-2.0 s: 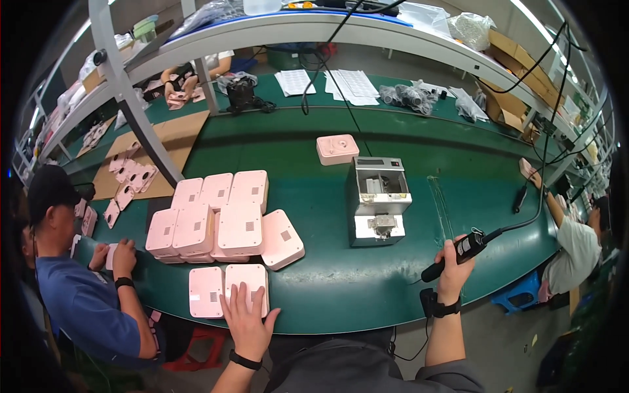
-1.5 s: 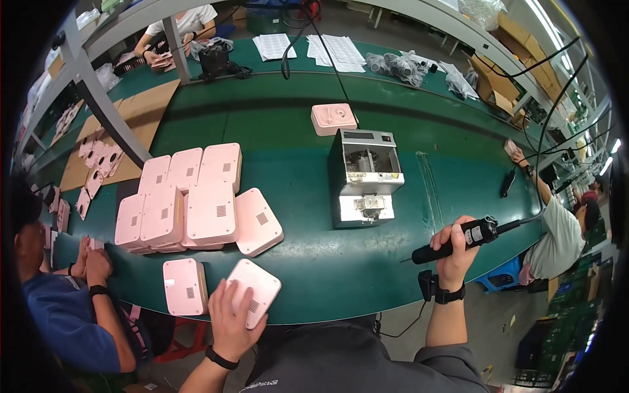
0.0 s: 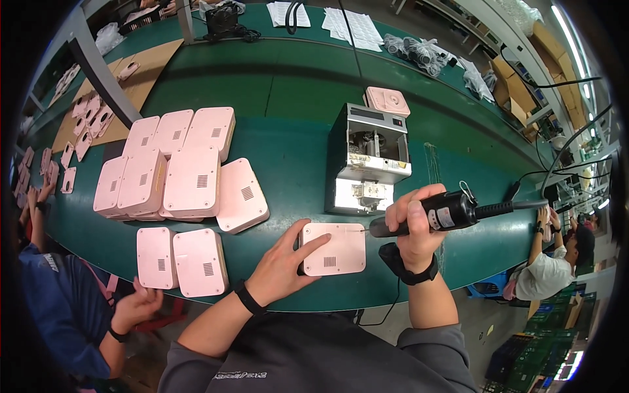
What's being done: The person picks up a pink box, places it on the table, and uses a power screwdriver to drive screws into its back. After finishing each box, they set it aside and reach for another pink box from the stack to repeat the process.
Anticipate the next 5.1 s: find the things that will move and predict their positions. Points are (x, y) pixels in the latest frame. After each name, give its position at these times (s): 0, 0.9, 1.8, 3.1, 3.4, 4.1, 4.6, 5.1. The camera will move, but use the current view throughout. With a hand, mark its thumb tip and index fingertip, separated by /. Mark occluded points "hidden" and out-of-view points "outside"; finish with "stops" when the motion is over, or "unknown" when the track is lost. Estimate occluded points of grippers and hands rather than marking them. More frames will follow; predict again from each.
black power screwdriver: (429, 216) (425, 203) (415, 203) (405, 216) (450, 199) (450, 255) (438, 251) (444, 194)
pink box: (333, 249) (342, 246) (342, 245) hidden (344, 242) stops
right hand: (412, 201)/(418, 195) (409, 189)/(412, 179) (402, 190)/(406, 184) (378, 207)/(391, 193) (439, 180)/(441, 173) (443, 244)/(445, 231) (425, 240)/(431, 230) (434, 176)/(432, 173)

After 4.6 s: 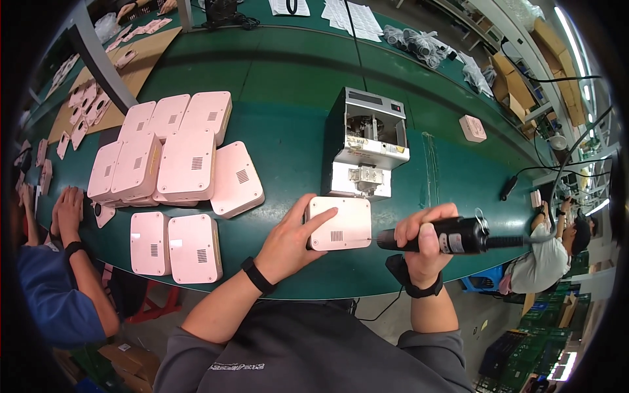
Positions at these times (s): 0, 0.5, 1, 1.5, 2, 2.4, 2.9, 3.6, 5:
black power screwdriver: (438, 237) (444, 178) (431, 244) (437, 251) (449, 274) (452, 283) (453, 301) (431, 271) (416, 249)
right hand: (426, 225)/(431, 215) (435, 159)/(433, 156) (431, 242)/(428, 219) (448, 251)/(441, 228) (474, 287)/(463, 251) (475, 303)/(471, 263) (473, 333)/(476, 287) (423, 274)/(430, 244) (404, 246)/(408, 216)

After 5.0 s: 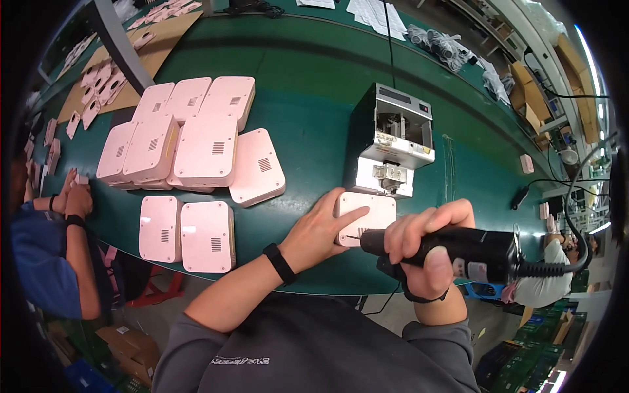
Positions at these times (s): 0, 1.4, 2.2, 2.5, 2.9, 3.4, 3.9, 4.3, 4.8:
black power screwdriver: (446, 252) (463, 261) (451, 250) (450, 255) (458, 243) (471, 170) (466, 208) (457, 207) (475, 185)
pink box: (366, 220) (315, 129) (342, 61) stops
pink box: (207, 237) (207, 237) (207, 237) (207, 237) (234, 246) (348, 239) (353, 230) (354, 230) (366, 226)
pink box: (258, 168) (258, 168) (243, 160) stops
left hand: (345, 245)/(368, 207) (289, 125)/(312, 136) (273, 188)/(266, 178) (281, 213)/(274, 188) (269, 278)/(246, 238) (324, 260)/(344, 224) (329, 256)/(349, 216) (330, 256)/(349, 215) (341, 251)/(360, 211)
right hand: (437, 247)/(439, 218) (468, 247)/(471, 242) (450, 236)/(453, 232) (449, 241)/(453, 237) (459, 227)/(463, 220) (473, 150)/(470, 145) (460, 190)/(462, 182) (449, 192)/(450, 191) (471, 164)/(471, 159)

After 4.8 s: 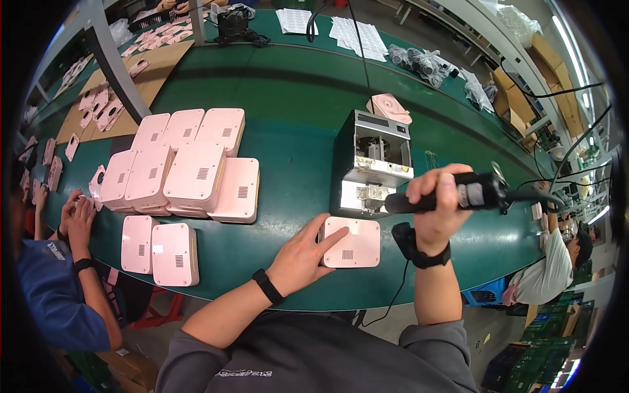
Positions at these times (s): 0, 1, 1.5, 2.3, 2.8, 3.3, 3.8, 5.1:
black power screwdriver: (449, 196) (424, 198) (435, 206) (430, 206) (448, 229) (439, 248) (452, 205) (451, 211)
pink box: (351, 243) (353, 242) (366, 245) (361, 245) (347, 237) stops
left hand: (331, 268)/(346, 230) (333, 267)/(349, 228) (345, 267)/(364, 231) (340, 268)/(357, 232) (327, 263)/(341, 223) stops
right hand: (444, 177)/(444, 172) (417, 183)/(418, 179) (426, 189)/(425, 179) (422, 188)/(423, 180) (443, 213)/(442, 205) (434, 239)/(437, 230) (444, 185)/(446, 177) (445, 195)/(447, 184)

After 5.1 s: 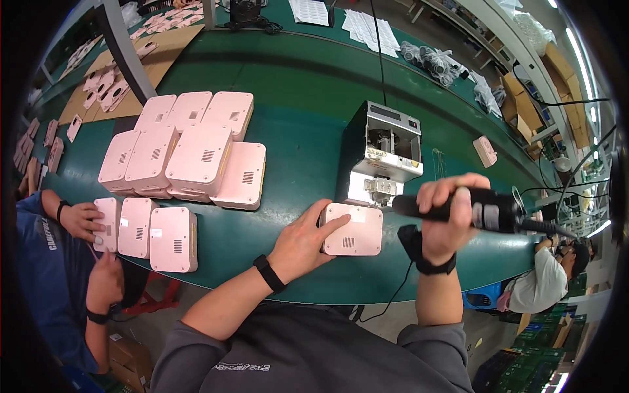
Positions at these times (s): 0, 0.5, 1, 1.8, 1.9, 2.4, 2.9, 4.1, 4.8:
black power screwdriver: (462, 209) (422, 263) (403, 274) (395, 274) (395, 273) (392, 275) (384, 272) (442, 251) (453, 253)
pink box: (352, 230) (344, 226) (335, 226) (331, 227) (331, 227) (332, 227) (334, 232) (321, 160) (396, 89)
pink box: (173, 239) (173, 239) (173, 239) (173, 239) (173, 239) (173, 239) (173, 239) (173, 239) (228, 238)
right hand: (457, 193)/(459, 182) (411, 267)/(416, 233) (365, 283)/(392, 246) (364, 289)/(387, 249) (366, 290)/(389, 249) (362, 289)/(386, 251) (344, 275)/(367, 247) (435, 236)/(441, 233) (450, 238)/(452, 237)

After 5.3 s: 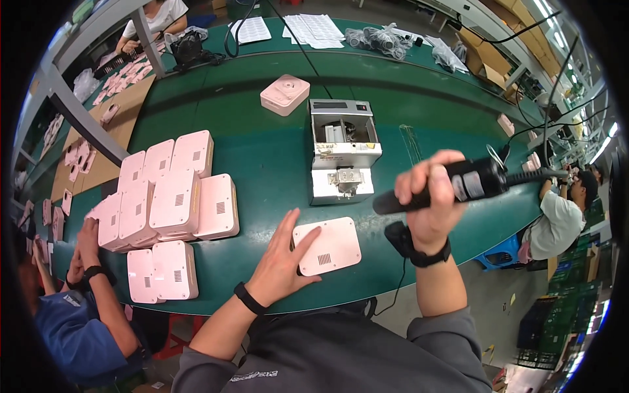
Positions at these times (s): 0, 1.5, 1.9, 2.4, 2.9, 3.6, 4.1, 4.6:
black power screwdriver: (444, 187) (404, 151) (394, 174) (389, 171) (390, 172) (394, 158) (396, 148) (404, 150)
pink box: (327, 247) (331, 235) (329, 234) (328, 234) (328, 235) (327, 234) stops
left hand: (316, 271)/(323, 231) (326, 262)/(333, 222) (326, 262)/(333, 222) (326, 261)/(332, 221) (326, 262)/(332, 221) (329, 261)/(334, 222) (324, 261)/(328, 221) (324, 259)/(325, 219)
right hand: (434, 165)/(433, 162) (397, 134)/(397, 130) (383, 161)/(382, 157) (379, 156)/(380, 155) (374, 157)/(375, 150) unknown

